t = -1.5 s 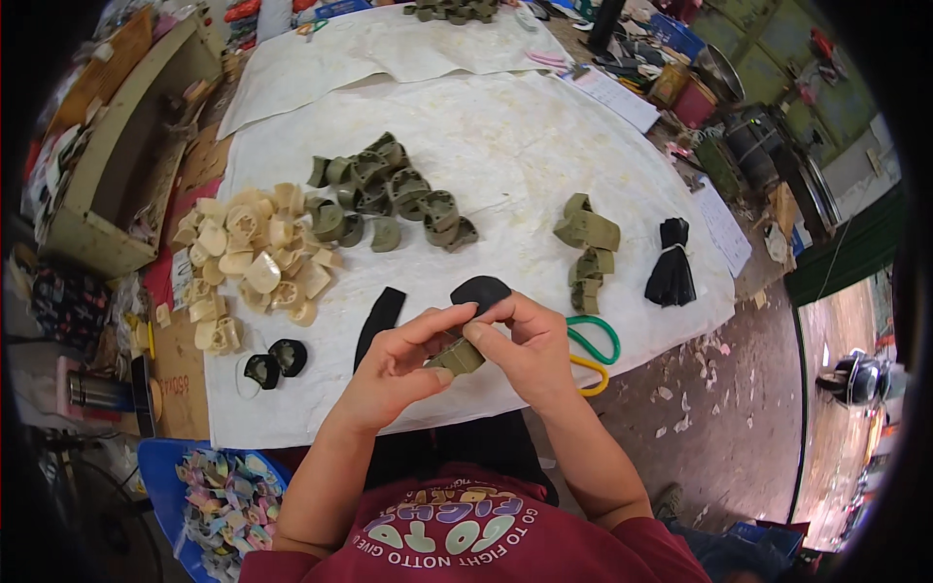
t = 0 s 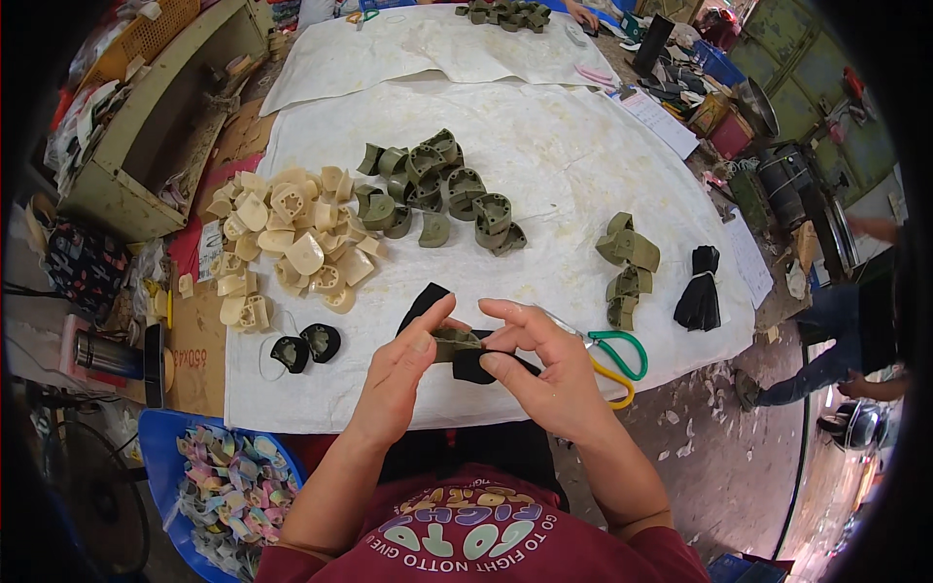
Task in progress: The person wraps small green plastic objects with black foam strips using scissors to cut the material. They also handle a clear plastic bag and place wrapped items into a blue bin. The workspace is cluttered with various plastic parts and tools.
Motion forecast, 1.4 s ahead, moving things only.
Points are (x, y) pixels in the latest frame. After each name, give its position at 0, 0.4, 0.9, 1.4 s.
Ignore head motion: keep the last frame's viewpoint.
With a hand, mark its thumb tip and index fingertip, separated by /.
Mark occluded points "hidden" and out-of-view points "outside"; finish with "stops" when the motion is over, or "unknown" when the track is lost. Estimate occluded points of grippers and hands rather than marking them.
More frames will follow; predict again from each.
olive green plastic heel piece: (456, 344) (452, 344) (454, 344) (476, 351)
black foam strip: (481, 366) (481, 358) (480, 357) (511, 345)
left hand: (433, 342)/(449, 302) (450, 383)/(446, 296) (468, 375)/(442, 289) (482, 374)/(433, 280)
right hand: (493, 362)/(488, 304) (494, 355)/(494, 303) (495, 356)/(496, 303) (473, 424)/(451, 390)

